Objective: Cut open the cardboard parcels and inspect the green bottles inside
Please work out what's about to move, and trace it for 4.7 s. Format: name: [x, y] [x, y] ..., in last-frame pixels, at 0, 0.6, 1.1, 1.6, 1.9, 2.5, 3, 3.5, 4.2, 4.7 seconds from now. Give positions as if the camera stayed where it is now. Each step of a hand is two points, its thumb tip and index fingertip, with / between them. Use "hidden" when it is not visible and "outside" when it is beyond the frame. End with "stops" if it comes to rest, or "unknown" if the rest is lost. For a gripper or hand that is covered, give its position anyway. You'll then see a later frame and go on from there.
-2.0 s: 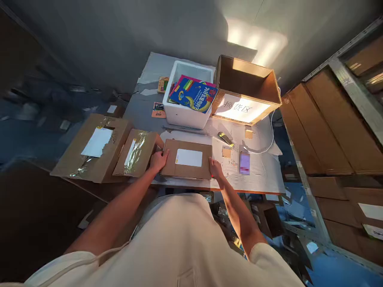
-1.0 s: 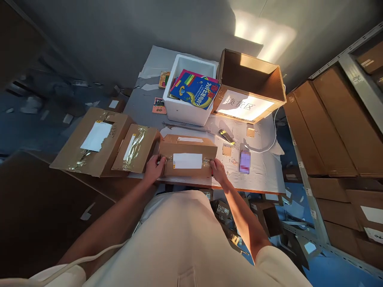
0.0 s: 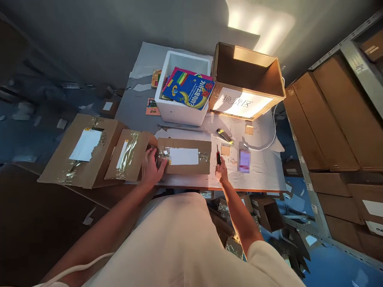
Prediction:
red and black utility knife: [218, 158] [173, 153] [177, 153] [189, 152] [184, 148] [170, 150] [168, 148] [171, 151] [221, 155] [233, 160]
left hand: [165, 159]/[158, 149] [175, 169]/[176, 162] [175, 167]/[176, 161] [176, 168]/[176, 161] [176, 167]/[175, 160] [175, 167]/[175, 160] [176, 167]/[175, 160] [178, 167]/[177, 160] [177, 166]/[176, 160] [180, 168]/[177, 158]
right hand: [217, 165]/[220, 156] [182, 157]/[171, 152] [187, 156]/[173, 152] [199, 154]/[184, 147] [194, 152]/[183, 146] [181, 152]/[167, 150] [181, 150]/[168, 149] [183, 152]/[170, 151] [227, 153]/[211, 152] [236, 168]/[232, 157]

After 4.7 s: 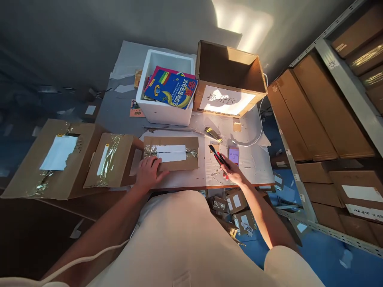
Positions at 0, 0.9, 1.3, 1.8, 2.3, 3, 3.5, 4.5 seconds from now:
red and black utility knife: [220, 158] [208, 163] [205, 162] [209, 183] [197, 173] [196, 167] [191, 186] [207, 160]
left hand: [167, 171]/[163, 160] [174, 170]/[163, 144] [175, 169]/[163, 143] [174, 168]/[163, 144] [150, 139]/[153, 137] [155, 169]/[153, 164] [168, 131]/[170, 125] [172, 169]/[164, 145]
right hand: [223, 165]/[219, 155] [211, 167]/[204, 156] [212, 172]/[205, 160] [209, 188]/[209, 173] [195, 174]/[198, 170] [192, 169]/[196, 169] [188, 186]/[192, 179] [205, 164]/[209, 151]

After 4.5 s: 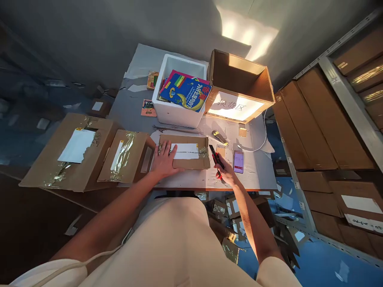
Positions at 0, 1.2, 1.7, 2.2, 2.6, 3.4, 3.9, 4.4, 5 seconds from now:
small cardboard parcel with white labels: [184, 151] [183, 155] [185, 154] [184, 152] [181, 167] [182, 161] [185, 152] stops
red and black utility knife: [217, 162] [214, 166] [209, 167] [211, 168] [211, 162] [213, 178] [214, 149] [176, 150] [202, 152]
right hand: [216, 166]/[219, 153] [214, 170]/[211, 158] [213, 179]/[210, 167] [209, 169]/[211, 167] [205, 166]/[210, 165] [205, 181]/[209, 181] [209, 153]/[211, 155] [184, 153]/[172, 149] [212, 153]/[200, 151]

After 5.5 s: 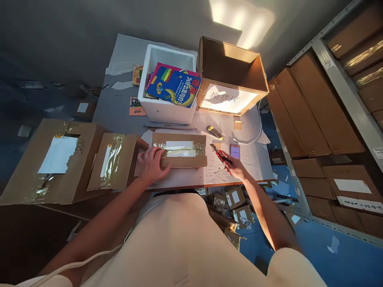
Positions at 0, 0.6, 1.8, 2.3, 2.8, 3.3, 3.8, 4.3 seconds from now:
red and black utility knife: [223, 156] [216, 159] [215, 176] [205, 151] [199, 185] [212, 149] [215, 164] [215, 163]
left hand: [169, 164]/[166, 149] [179, 168]/[173, 143] [165, 138]/[163, 131] [163, 170]/[161, 172] [176, 129]/[178, 122] [155, 165]/[150, 164] [177, 170]/[167, 148] [178, 170]/[164, 148]
right hand: [224, 160]/[221, 150] [216, 163]/[213, 153] [213, 173]/[213, 171] [202, 149]/[200, 148] [195, 183]/[194, 177] [209, 147]/[209, 145] [215, 165]/[214, 155] [216, 165]/[214, 154]

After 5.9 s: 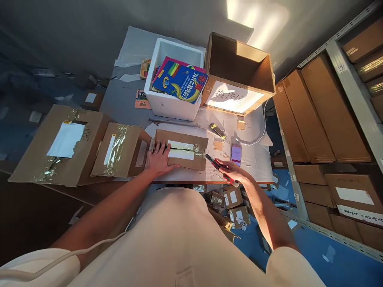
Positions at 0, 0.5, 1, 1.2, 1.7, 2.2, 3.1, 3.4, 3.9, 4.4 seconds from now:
red and black utility knife: [221, 170] [220, 173] [219, 157] [211, 159] [210, 169] stops
left hand: [178, 163]/[170, 144] [179, 162]/[169, 142] [175, 162]/[171, 148] [176, 169]/[175, 157] [177, 173]/[176, 157] [175, 174]/[175, 159] [152, 155]/[160, 130] [163, 149]/[164, 137] [169, 160]/[174, 151] [156, 149]/[166, 122]
right hand: [219, 169]/[214, 159] [218, 174]/[215, 162] [217, 168]/[221, 153] [212, 168]/[211, 157] [193, 147]/[188, 136] [201, 126]/[202, 119] [200, 181]/[196, 172] [201, 166]/[195, 161] [198, 165]/[189, 161] [198, 166]/[192, 162]

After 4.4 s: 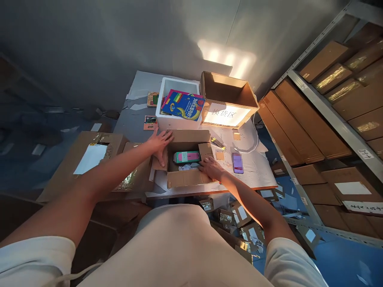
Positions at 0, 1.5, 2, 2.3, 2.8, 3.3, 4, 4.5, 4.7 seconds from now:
small cardboard parcel with white labels: [189, 159] [188, 158] [188, 157] [189, 157] [188, 156] [187, 147] [189, 144] stops
green and pink bottle carton: [187, 157] [184, 152] [185, 154] [184, 151] [180, 151] [227, 147] [187, 173] [192, 172] [192, 172]
left hand: [169, 161]/[175, 138] [171, 176]/[172, 144] [173, 175]/[172, 145] [173, 176]/[172, 145] [173, 175]/[172, 145] [176, 154]/[174, 132] [192, 184]/[187, 160] [173, 172]/[164, 158] [186, 185]/[185, 164]
right hand: [206, 172]/[201, 170] [200, 158]/[195, 149] [201, 157]/[198, 152] [194, 156]/[196, 143] [184, 158]/[182, 149] [239, 165]/[241, 148] [190, 182]/[184, 170] [195, 181]/[194, 164] [196, 182]/[196, 164]

